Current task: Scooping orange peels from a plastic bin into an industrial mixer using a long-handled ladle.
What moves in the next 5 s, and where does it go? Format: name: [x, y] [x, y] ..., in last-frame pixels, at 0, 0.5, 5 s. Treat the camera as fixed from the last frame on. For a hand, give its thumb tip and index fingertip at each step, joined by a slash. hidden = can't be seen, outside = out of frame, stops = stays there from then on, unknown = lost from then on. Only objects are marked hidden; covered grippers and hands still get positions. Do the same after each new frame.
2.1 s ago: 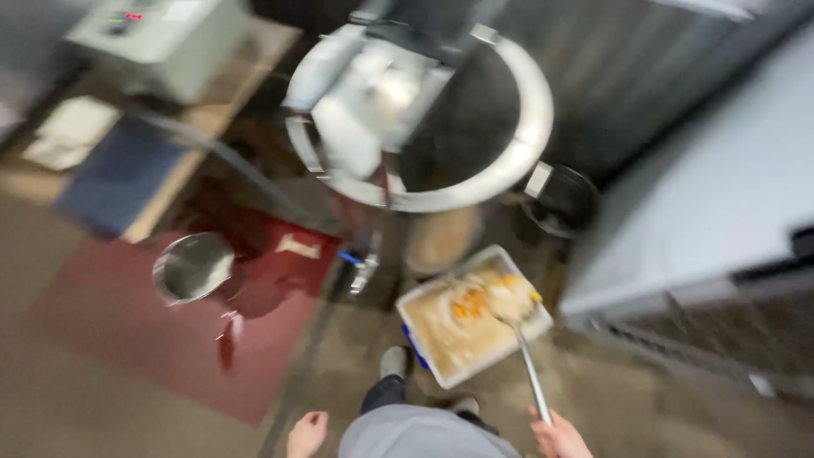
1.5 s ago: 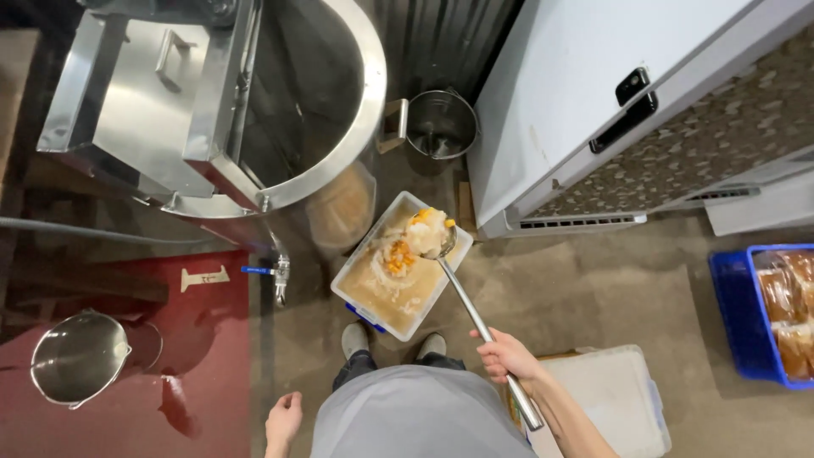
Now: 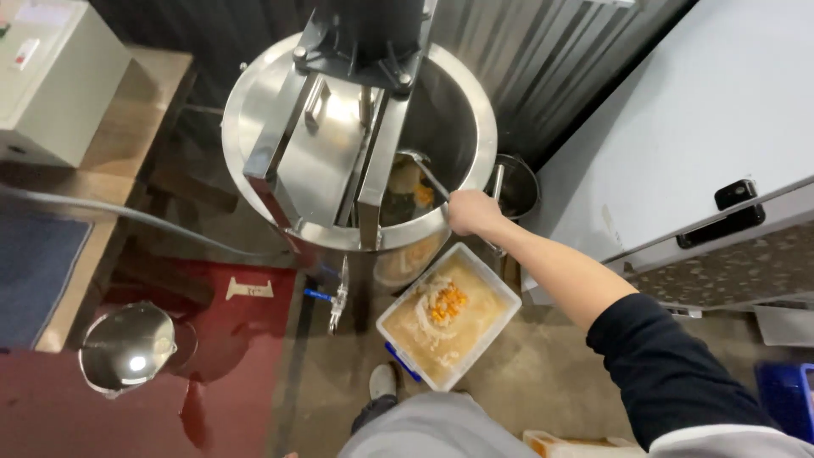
long-handled steel ladle: [438, 186] [452, 183] [446, 349]
right hand: [455, 219]/[458, 215] [473, 217]/[474, 211] [442, 361]/[439, 366]

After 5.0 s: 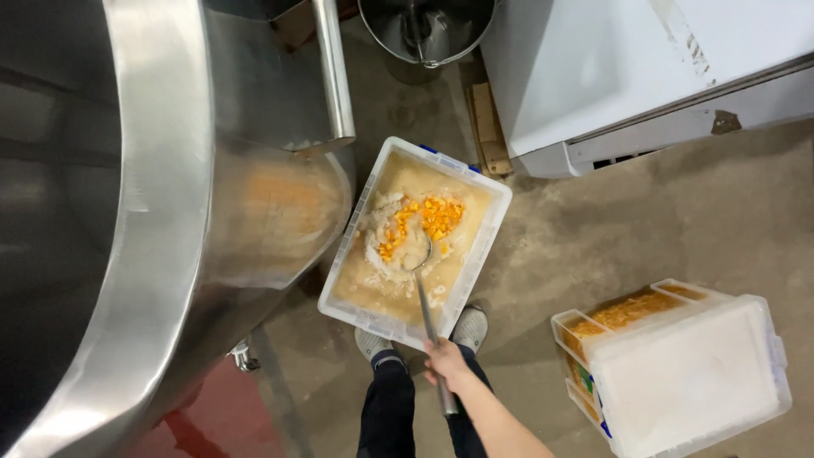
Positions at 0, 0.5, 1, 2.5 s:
long-handled steel ladle: [427, 316] [463, 333] [533, 405] outside
right hand: [426, 340]/[425, 342] [483, 374]/[476, 381] outside outside

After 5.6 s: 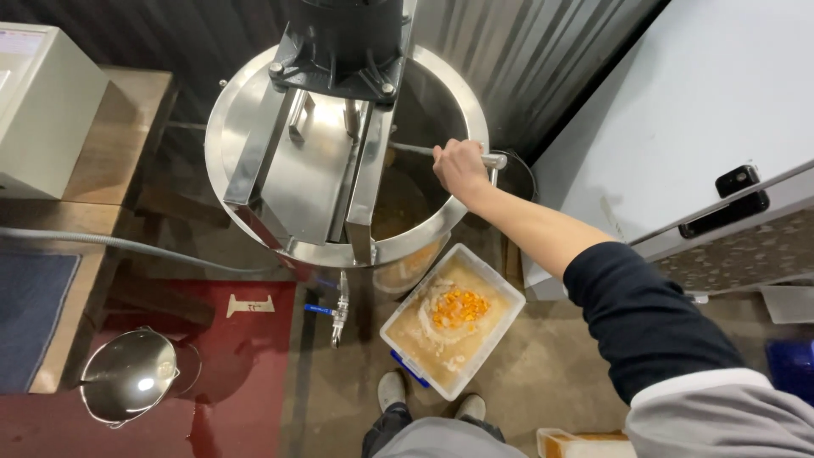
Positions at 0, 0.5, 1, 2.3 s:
long-handled steel ladle: [429, 151] [445, 152] [456, 155] [573, 245]
right hand: [441, 156]/[452, 158] [461, 161]/[466, 158] [485, 164]/[482, 168] [626, 318]/[604, 301]

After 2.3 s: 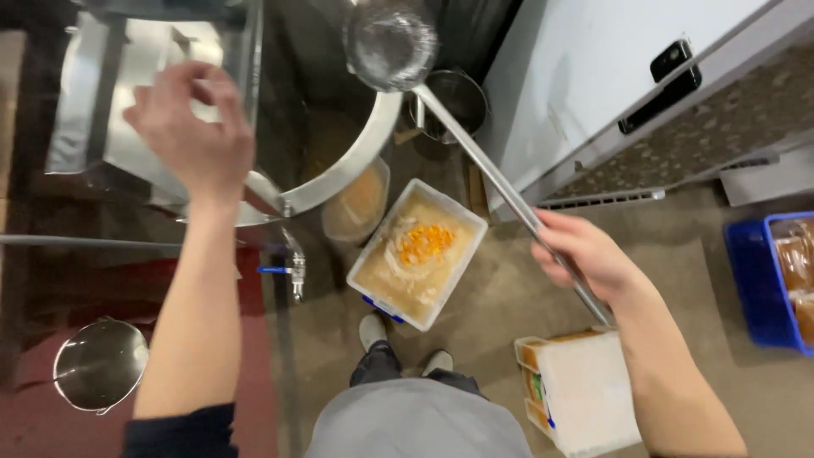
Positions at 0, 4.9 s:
long-handled steel ladle: [481, 163] [474, 294]
left hand: [211, 76]/[214, 72] [192, 114]/[206, 72]
right hand: [538, 232]/[519, 218] [489, 322]/[486, 330]

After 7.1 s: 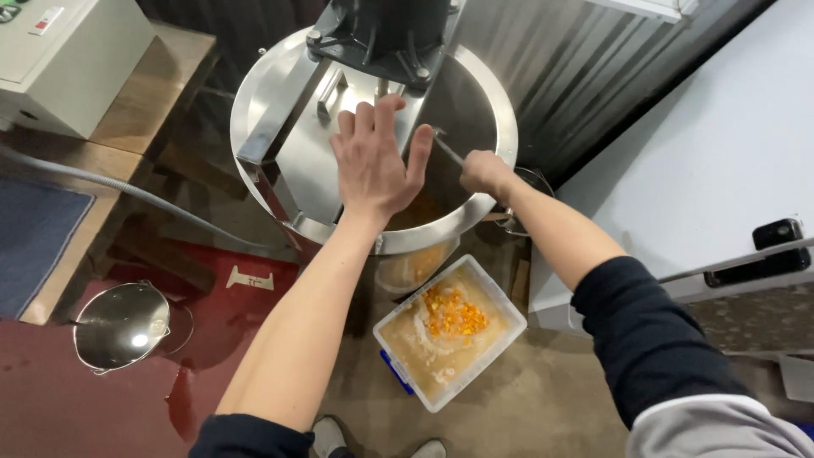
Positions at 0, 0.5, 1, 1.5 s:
long-handled steel ladle: [454, 155] [494, 189] [452, 153] [448, 146]
right hand: [468, 173]/[470, 181] [511, 204]/[509, 209] [468, 171]/[463, 178] [459, 165]/[462, 167]

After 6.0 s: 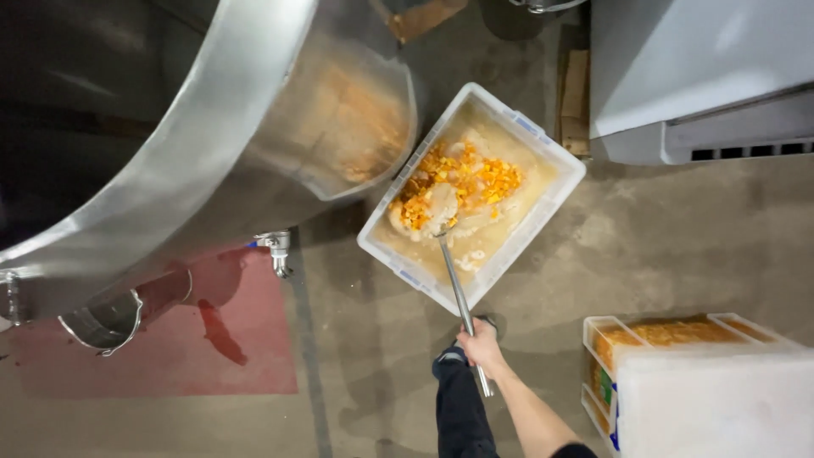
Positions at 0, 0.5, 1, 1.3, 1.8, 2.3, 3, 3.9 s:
long-handled steel ladle: [458, 290] [530, 362] [577, 445] [548, 453] outside outside hidden outside
right hand: [462, 337]/[461, 334] [545, 430]/[543, 424] outside outside outside outside unknown

